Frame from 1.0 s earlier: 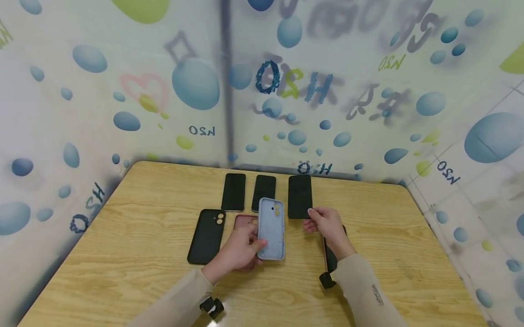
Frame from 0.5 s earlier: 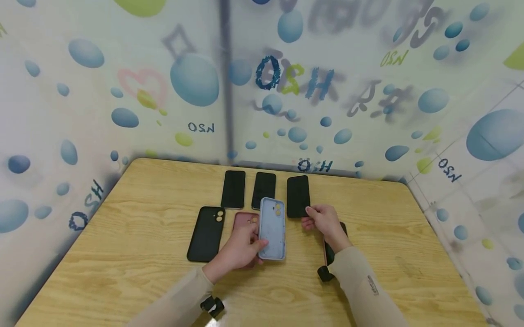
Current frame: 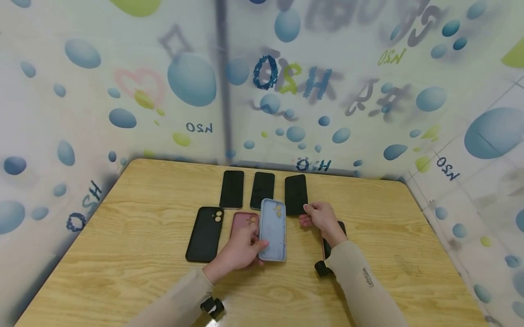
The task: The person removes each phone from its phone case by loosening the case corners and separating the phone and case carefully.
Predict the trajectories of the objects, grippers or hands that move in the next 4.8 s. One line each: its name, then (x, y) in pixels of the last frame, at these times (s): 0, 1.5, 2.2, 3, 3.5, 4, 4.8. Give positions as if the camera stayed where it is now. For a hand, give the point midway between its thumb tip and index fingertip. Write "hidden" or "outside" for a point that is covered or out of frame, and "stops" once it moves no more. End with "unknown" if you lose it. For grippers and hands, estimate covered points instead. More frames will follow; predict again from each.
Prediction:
light blue phone case: (273, 230) (276, 236) (280, 245) stops
left hand: (263, 241) (267, 246) (270, 256) (267, 259) (267, 253) (269, 245) (269, 246)
right hand: (299, 209) (299, 207) (305, 206) (313, 208) (323, 215) (331, 229) (333, 237)

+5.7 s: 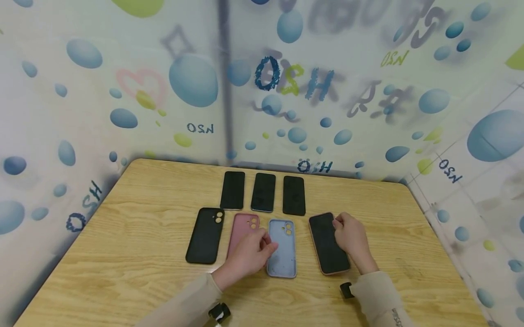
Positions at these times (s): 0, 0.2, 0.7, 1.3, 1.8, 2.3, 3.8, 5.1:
black smartphone with silver edge: (329, 243) (326, 241) (312, 235) (297, 232) (290, 229) (289, 233) (291, 233) (283, 220)
pink phone case: (329, 243) (326, 242) (312, 236) (298, 232) (291, 230) (289, 234) (291, 233) (283, 221)
left hand: (270, 246) (271, 246) (273, 247) (279, 247) (280, 247) (279, 250) (278, 247) (270, 236)
right hand: (331, 223) (329, 220) (318, 214) (306, 212) (299, 210) (300, 213) (302, 211) (282, 240)

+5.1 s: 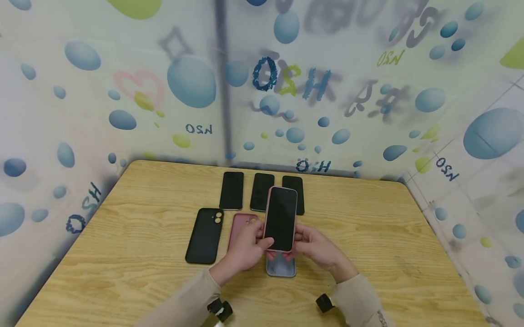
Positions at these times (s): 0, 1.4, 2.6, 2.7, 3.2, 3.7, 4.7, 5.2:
black smartphone with silver edge: (281, 219) (280, 219) (281, 223) (281, 224) (283, 222) (288, 220) (312, 208) (320, 204)
pink phone case: (281, 220) (280, 220) (281, 223) (281, 224) (282, 223) (272, 224) (287, 226) (289, 229)
left hand: (269, 235) (268, 235) (270, 239) (271, 239) (273, 238) (274, 238) (279, 243) (281, 246)
right hand: (281, 239) (281, 239) (281, 245) (278, 244) (288, 242) (294, 234) (319, 222) (325, 218)

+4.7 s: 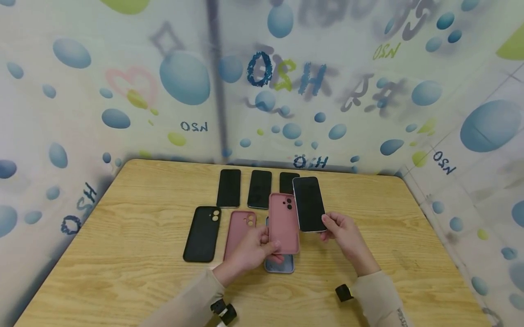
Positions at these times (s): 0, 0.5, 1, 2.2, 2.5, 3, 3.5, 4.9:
black smartphone with silver edge: (309, 204) (317, 200) (322, 201) (322, 199) stops
pink phone case: (284, 223) (286, 226) (290, 230) (295, 234) (295, 234) (296, 236) (298, 238) (314, 247)
left hand: (276, 240) (278, 243) (281, 246) (285, 250) (285, 251) (286, 252) (289, 255) (309, 267)
right hand: (316, 218) (323, 215) (327, 212) (328, 209) (327, 209) (326, 210) (330, 211) (331, 212)

